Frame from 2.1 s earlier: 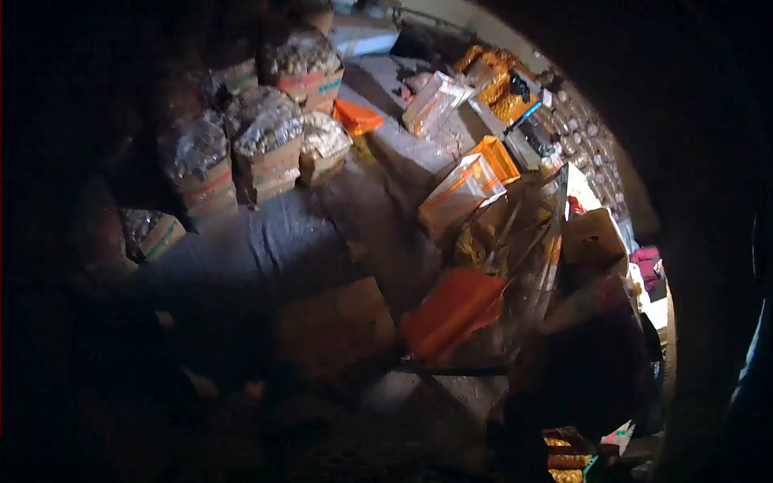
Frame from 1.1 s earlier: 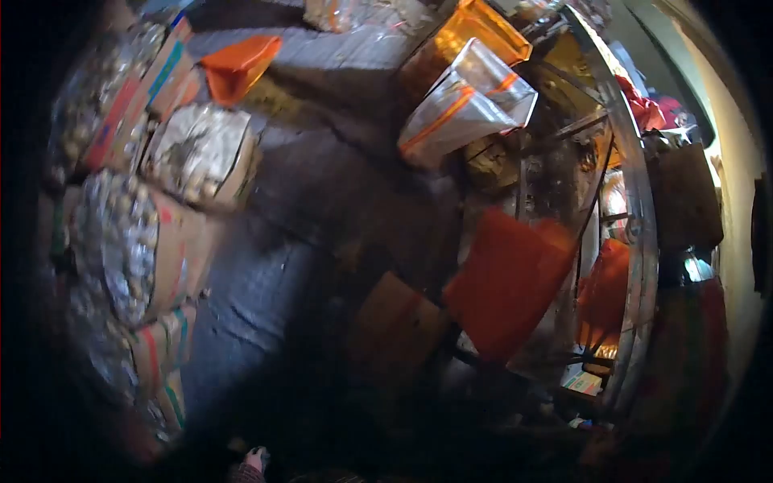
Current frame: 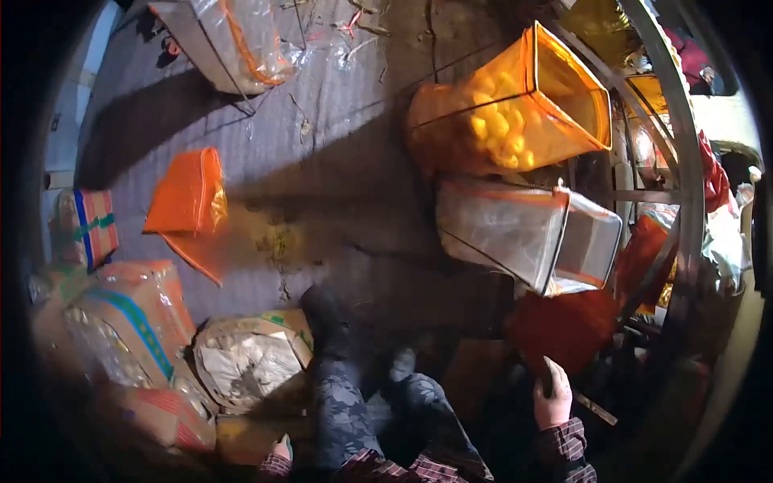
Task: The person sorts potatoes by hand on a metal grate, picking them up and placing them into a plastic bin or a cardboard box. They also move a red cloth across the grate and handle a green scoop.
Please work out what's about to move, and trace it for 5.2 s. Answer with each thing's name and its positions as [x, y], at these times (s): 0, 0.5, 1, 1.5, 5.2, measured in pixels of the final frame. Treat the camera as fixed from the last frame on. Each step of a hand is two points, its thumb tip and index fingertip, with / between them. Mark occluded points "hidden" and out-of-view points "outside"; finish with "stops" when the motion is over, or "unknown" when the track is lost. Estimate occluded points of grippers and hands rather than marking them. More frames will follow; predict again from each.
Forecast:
orange bag of potatoes on a wire frame: [510, 115] [510, 115] [520, 102] [515, 115] hidden
left hand: [286, 435]/[286, 437] [235, 337]/[236, 339] [229, 121]/[226, 133] [301, 18]/[294, 27] outside
right hand: [540, 382]/[548, 361] [557, 163]/[568, 133] [522, 63]/[525, 59] [518, 70]/[515, 71] [682, 35]/[687, 44]

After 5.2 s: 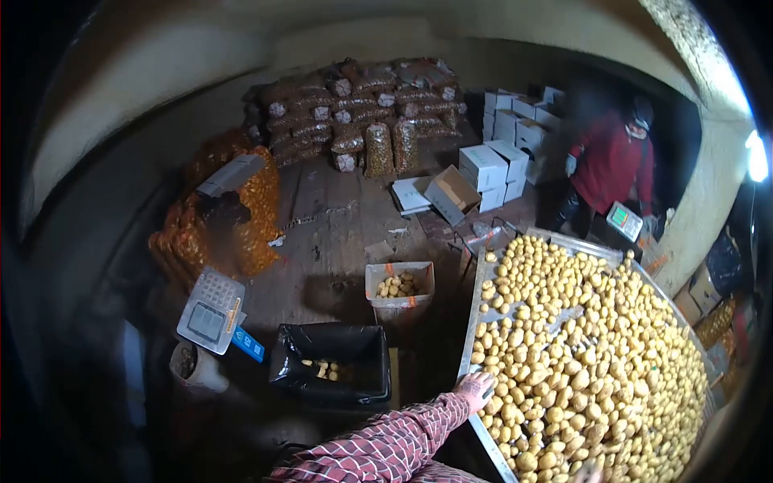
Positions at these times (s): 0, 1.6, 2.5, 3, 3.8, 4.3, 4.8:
right hand: [594, 463]/[610, 453] [675, 380]/[695, 359] unknown

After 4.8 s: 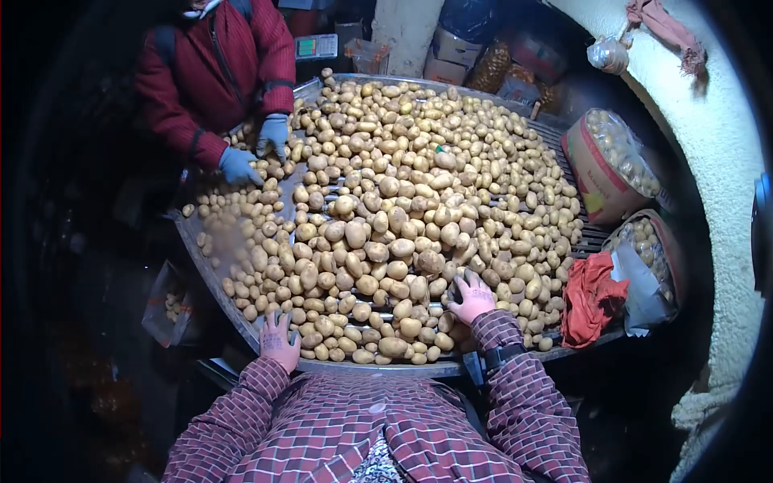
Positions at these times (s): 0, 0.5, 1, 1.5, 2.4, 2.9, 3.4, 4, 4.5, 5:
handful of potatoes: hidden hidden hidden hidden hidden hidden [363, 337] [278, 350] [218, 359] hidden
left hand: [296, 337]/[287, 315] [297, 338]/[286, 317] [298, 339]/[289, 318] [298, 340]/[287, 317] [297, 338]/[287, 316] [298, 338]/[288, 317] [363, 321]/[370, 307] [266, 334]/[283, 322] [196, 354]/[205, 342] [214, 303]/[197, 295]
right hand: [447, 303]/[456, 280] [416, 336]/[422, 320] [468, 345]/[473, 339] [469, 344]/[482, 335] [455, 304]/[463, 300] [401, 315]/[418, 308] [393, 346]/[390, 319] [400, 334]/[402, 316] [305, 349]/[296, 329] [379, 301]/[378, 278]

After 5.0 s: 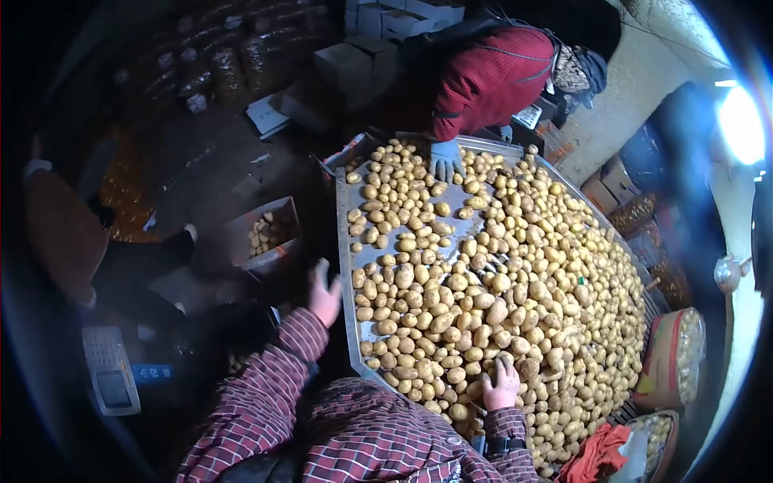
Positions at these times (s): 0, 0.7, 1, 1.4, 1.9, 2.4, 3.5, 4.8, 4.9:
left hand: [337, 283]/[323, 263] [275, 310]/[273, 300] [361, 358]/[349, 336] [363, 363]/[355, 342] [361, 363]/[357, 344] [430, 366]/[431, 347] [381, 334]/[414, 341] [444, 311]/[451, 289] [443, 308]/[448, 297]
right hand: [484, 377]/[496, 361] [484, 378]/[490, 363] [485, 378]/[490, 365] [477, 374]/[482, 362] [450, 395]/[445, 379] [503, 407]/[502, 403] [436, 384]/[438, 347] [494, 390]/[491, 381] [497, 383]/[493, 374]

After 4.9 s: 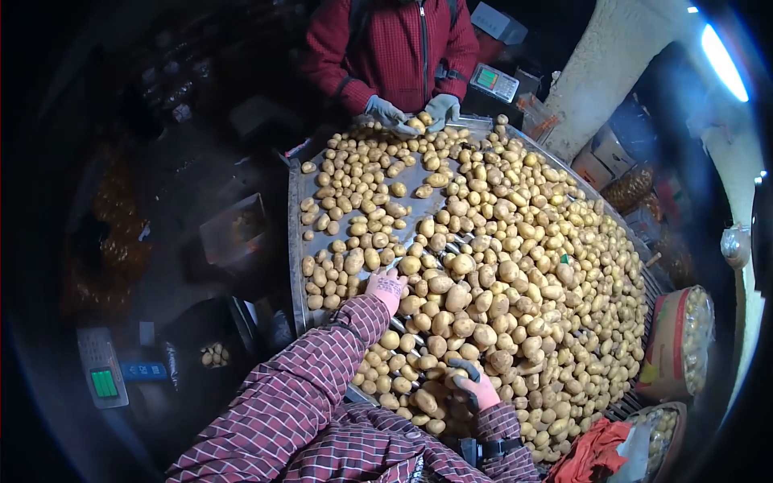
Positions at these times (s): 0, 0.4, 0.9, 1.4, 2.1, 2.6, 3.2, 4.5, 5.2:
potato: hidden [359, 304] [329, 347] [247, 376] hidden hidden hidden hidden hidden
pair of potatoes: hidden [413, 259] [416, 266] [277, 284] hidden hidden hidden hidden hidden
potato: hidden hidden hidden hidden hidden [355, 247] [321, 284] hidden hidden
left hand: [396, 294]/[402, 282] [367, 317]/[367, 295] [329, 329]/[343, 326] [239, 364]/[247, 359] [239, 333]/[243, 326] [355, 254]/[345, 240] [326, 297]/[327, 274] [328, 316]/[329, 301] [381, 305]/[387, 284]
right hand: [453, 377]/[450, 367] [409, 269]/[408, 260] [412, 264]/[405, 263] [267, 290]/[264, 269] [369, 318]/[369, 297] [385, 355]/[390, 333] [384, 351]/[389, 332] [449, 304]/[444, 292] [443, 304]/[465, 281]

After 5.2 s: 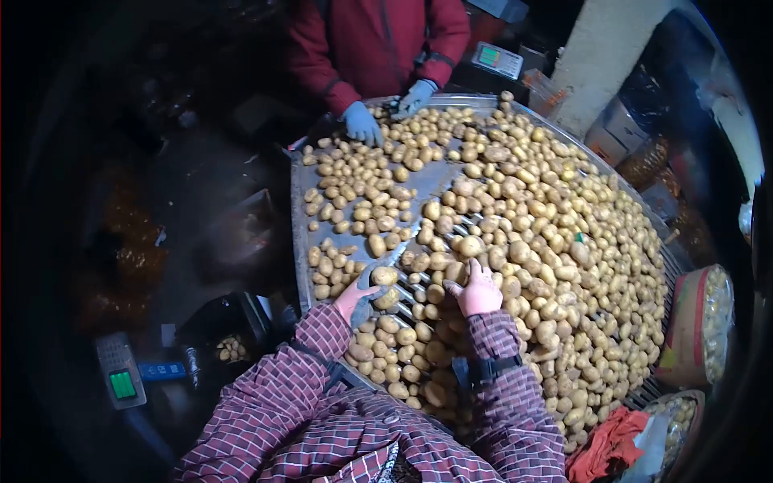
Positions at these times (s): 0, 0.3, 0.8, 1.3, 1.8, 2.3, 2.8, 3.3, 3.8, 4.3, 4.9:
pair of potatoes: [384, 286] [344, 301] [245, 328] hidden hidden hidden hidden hidden hidden hidden hidden
pair of potatoes: [459, 274] [453, 293] [288, 347] hidden hidden hidden hidden hidden hidden hidden hidden
handful of potatoes: hidden hidden hidden hidden hidden hidden [454, 372] [443, 367] [429, 358] hidden hidden
pair of potatoes: hidden hidden hidden hidden hidden hidden hidden [344, 326] [325, 335] [226, 327] hidden
left hand: [384, 292]/[390, 270] [342, 282]/[362, 278] [222, 324]/[239, 314] [228, 322]/[235, 314] [348, 306]/[341, 290] [362, 362]/[362, 343] [353, 318]/[358, 302] [354, 321]/[352, 303] [321, 331]/[330, 319] [225, 337]/[226, 332] [327, 304]/[329, 300]
right hand: [450, 289]/[472, 264] [451, 288]/[440, 275] [280, 325]/[273, 314] [400, 360]/[401, 350] [428, 291]/[444, 280] [405, 338]/[412, 328] [461, 365]/[448, 347] [442, 354]/[433, 346] [423, 354]/[422, 333] [335, 367]/[323, 340] [364, 377]/[343, 358]

